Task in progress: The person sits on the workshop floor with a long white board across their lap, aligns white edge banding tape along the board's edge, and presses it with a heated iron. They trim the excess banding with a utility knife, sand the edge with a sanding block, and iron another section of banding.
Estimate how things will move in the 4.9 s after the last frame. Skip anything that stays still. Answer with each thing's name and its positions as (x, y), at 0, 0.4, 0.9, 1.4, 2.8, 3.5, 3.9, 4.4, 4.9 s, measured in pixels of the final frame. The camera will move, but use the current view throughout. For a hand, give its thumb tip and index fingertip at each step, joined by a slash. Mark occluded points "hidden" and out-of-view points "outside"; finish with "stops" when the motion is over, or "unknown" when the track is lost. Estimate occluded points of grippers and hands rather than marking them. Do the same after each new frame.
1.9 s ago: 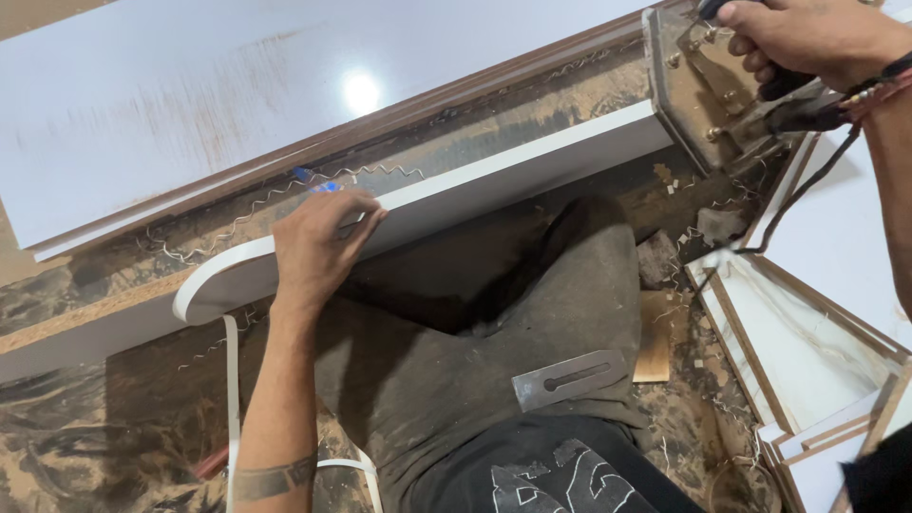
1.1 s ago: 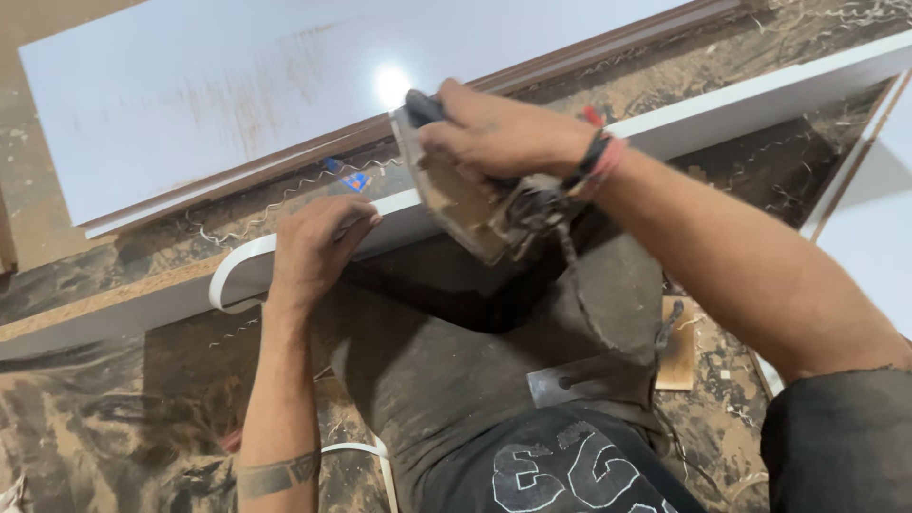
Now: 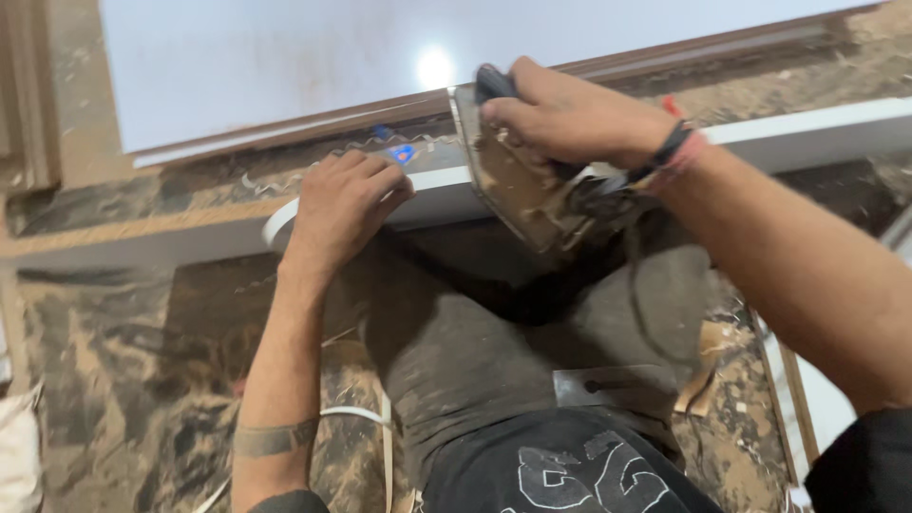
metal clothes iron with black handle: (524, 178) (415, 190) (432, 186) (792, 116) (608, 153) (534, 201) outside (605, 165) (455, 203)
long white board: (442, 197) (365, 214) (372, 210) (477, 191) (442, 194) (648, 159) (583, 178) (491, 188) (601, 169)
white edge banding tape: (276, 224) (284, 289) (288, 295) (302, 284) (287, 294) (328, 282) (327, 278) (310, 277) (301, 282)
left hand: (405, 192)/(394, 189) (328, 207)/(320, 194) (327, 205)/(317, 189) (323, 209)/(317, 190) (326, 206)/(317, 191) (302, 210)/(294, 190) (306, 207)/(297, 191) (316, 210)/(311, 191) (318, 211)/(310, 189)
right hand: (486, 109)/(512, 114) (356, 125)/(388, 122) (384, 122)/(414, 119) (823, 47)/(813, 52) (597, 100)/(623, 97) (496, 134)/(501, 127) outside (583, 102)/(593, 94) (397, 140)/(423, 118)

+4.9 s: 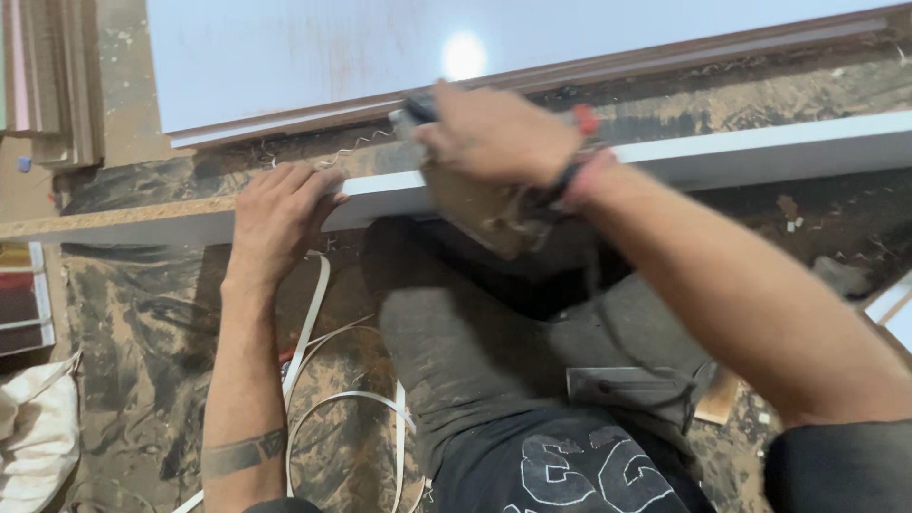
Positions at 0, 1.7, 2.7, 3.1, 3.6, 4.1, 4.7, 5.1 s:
metal clothes iron with black handle: (477, 197) (746, 356) stops
long white board: (627, 168) (610, 174) (518, 183) (553, 177) (628, 168) (671, 159) (562, 177) (674, 164)
white edge banding tape: (323, 266) (356, 265) (313, 272) (331, 261) (349, 265) (349, 262) (332, 258) (342, 262)
left hand: (343, 198)/(337, 176) (324, 192)/(315, 177) (350, 201)/(341, 184) (341, 199)/(338, 178) (325, 199)/(316, 183) (328, 200)/(321, 180) (334, 203)/(332, 183) (322, 195)/(311, 177)
right hand: (423, 132)/(450, 110) (880, 95)/(864, 98) (791, 102)/(785, 75) (349, 163)/(358, 118) (885, 68)/(895, 46) (537, 143)/(527, 99) (347, 186)/(345, 137) (514, 164)/(484, 135)

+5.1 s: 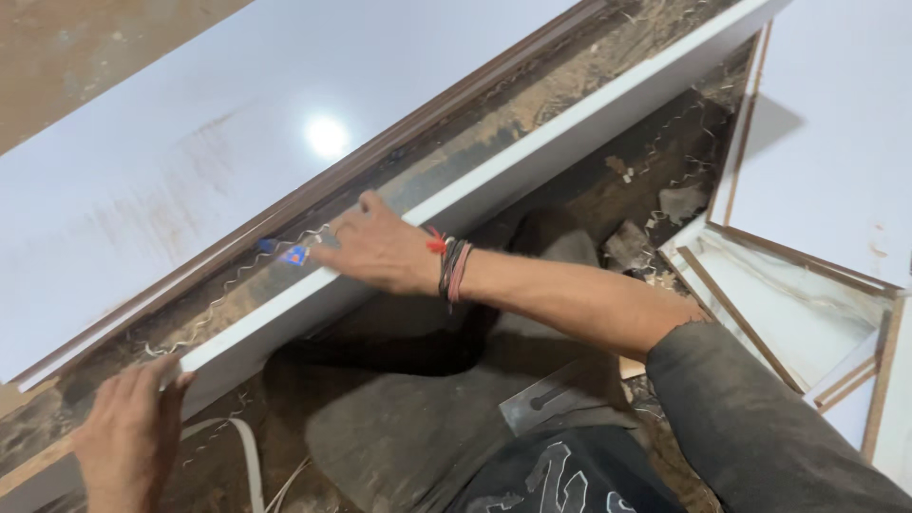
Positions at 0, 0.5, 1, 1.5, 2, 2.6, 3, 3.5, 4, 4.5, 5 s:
metal clothes iron with black handle: (634, 315) (634, 315) (634, 315) (634, 315) (634, 315) (644, 304) (649, 167) (496, 136) (349, 236) (549, 87) (335, 240)
long white board: (492, 192) (451, 187) (462, 190) (408, 214) (468, 175) (478, 162) (478, 159) (435, 192) (443, 185) (436, 196) (420, 213)
white edge banding tape: (242, 427) (276, 348) (276, 405) outside (92, 449) (86, 442) (88, 440) (86, 440) (91, 443) (88, 444) (89, 450)
left hand: (188, 376)/(169, 365) (343, 248)/(336, 237) (298, 284)/(285, 266) (112, 424)/(102, 402) (340, 282)/(333, 260) (346, 252)/(336, 247) (347, 252)/(339, 247) (349, 249)/(340, 244) (324, 268)/(311, 267) (324, 260)/(310, 266) (289, 289)/(277, 285)
right hand: (358, 259)/(316, 249) (492, 140)/(480, 113) (500, 159)/(483, 110) (481, 148)/(486, 104) (604, 147)/(620, 119) (627, 262)/(631, 261) (674, 118)/(683, 137) (471, 37)/(499, 58) (304, 165)/(344, 164) outside/(560, 8) (302, 168)/(330, 179)

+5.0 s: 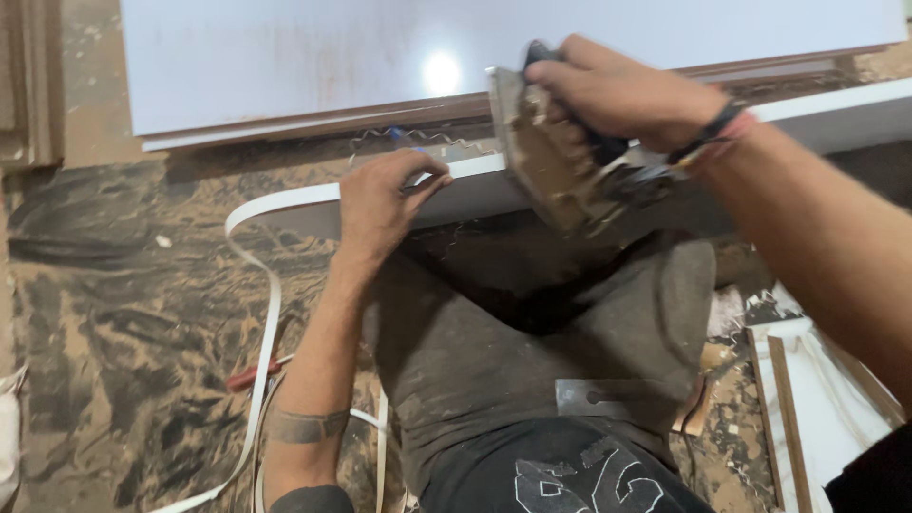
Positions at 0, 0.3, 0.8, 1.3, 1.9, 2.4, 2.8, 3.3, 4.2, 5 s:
metal clothes iron with black handle: (559, 150) (452, 174) (736, 119) (602, 137) (314, 207) (284, 220) (275, 226) (270, 230) (278, 223) (435, 185)
long white board: (613, 171) (626, 156) (603, 166) (548, 176) (478, 220) (478, 220) (478, 220) (478, 220) (497, 206) (536, 194)
white edge banding tape: (235, 221) (223, 224) (223, 220) (224, 220) (257, 301) (253, 283) (255, 269) (262, 175) (277, 299) (277, 299)
left hand: (449, 178)/(440, 169) (377, 196)/(368, 185) (375, 193)/(363, 183) (375, 193)/(365, 182) (264, 211)/(250, 197) (275, 198)/(277, 200) (285, 197)/(289, 202) (269, 179)/(261, 186) (320, 222)/(306, 191) (292, 214)/(278, 189)
right hand: (538, 72)/(548, 96) (409, 103)/(434, 122) (757, 34)/(751, 54) (611, 61)/(615, 83) (257, 140)/(291, 149) (248, 141)/(279, 145) (242, 144)/(275, 151) (247, 140)/(281, 147) (246, 142)/(278, 145) (441, 100)/(462, 117)

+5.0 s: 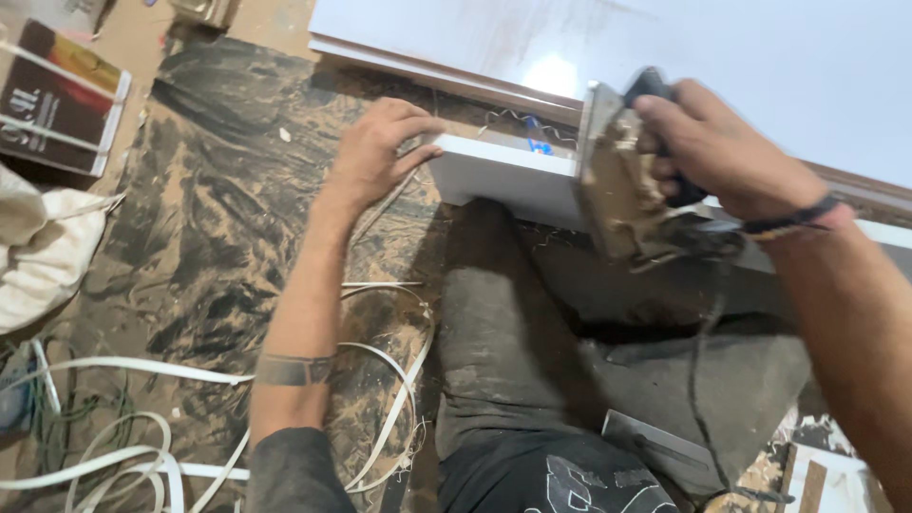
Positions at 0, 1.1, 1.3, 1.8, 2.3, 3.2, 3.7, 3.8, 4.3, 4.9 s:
metal clothes iron with black handle: (634, 174) (610, 183) (586, 180) outside outside (795, 479) stops
long white board: (698, 225) (791, 229) (808, 231) (789, 238) (783, 237) (775, 236) (760, 217) (706, 223) (723, 236) (782, 232)
left hand: (440, 152)/(439, 124) (431, 149)/(429, 130) (429, 147)/(428, 127) (403, 143)/(402, 121) unknown
right hand: (644, 101)/(649, 125) (588, 93)/(597, 110) (569, 89)/(582, 107) outside outside outside (878, 177)/(847, 204) (873, 183)/(835, 213) (876, 197)/(844, 222) (870, 206)/(860, 231)

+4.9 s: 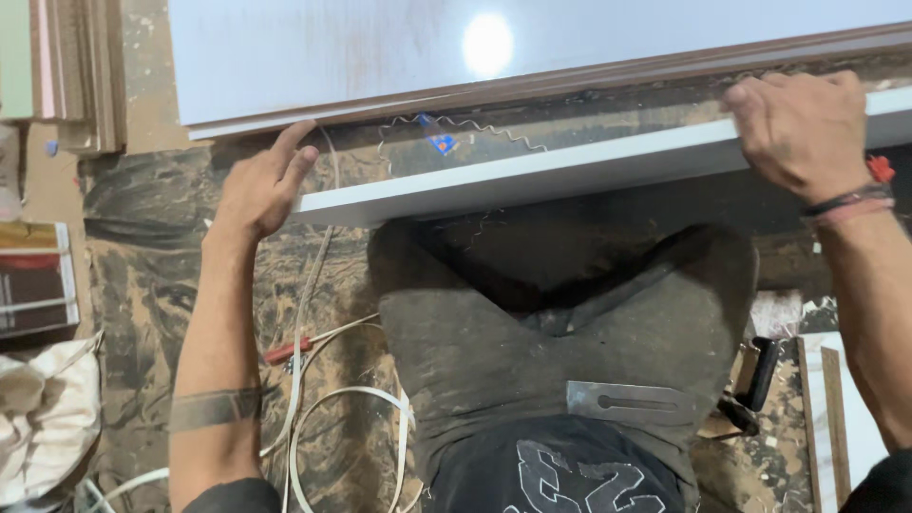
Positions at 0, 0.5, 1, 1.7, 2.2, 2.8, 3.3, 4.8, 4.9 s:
long white board: (663, 157) (694, 147) (585, 172) (603, 164) (619, 170) (583, 180) (597, 196) (618, 196) (614, 194)
slotted steel plane blade: (630, 403) (630, 403) (630, 403) (630, 403) (626, 398) (736, 323) (732, 306) hidden hidden
left hand: (313, 146)/(298, 112) (679, 130)/(687, 76) (486, 191)/(460, 137) (569, 198)/(577, 106) (542, 183)/(524, 154) (341, 211)/(319, 168) (457, 216)/(456, 166) (502, 214)/(496, 181) (503, 211)/(496, 179)
right hand: (743, 94)/(750, 118) (735, 80)/(737, 100) (651, 137)/(655, 102) (680, 188)/(703, 152) (590, 411)/(589, 373) (752, 293)/(743, 275) (708, 310)/(752, 277) (879, 164)/(843, 145) (899, 153)/(856, 138)

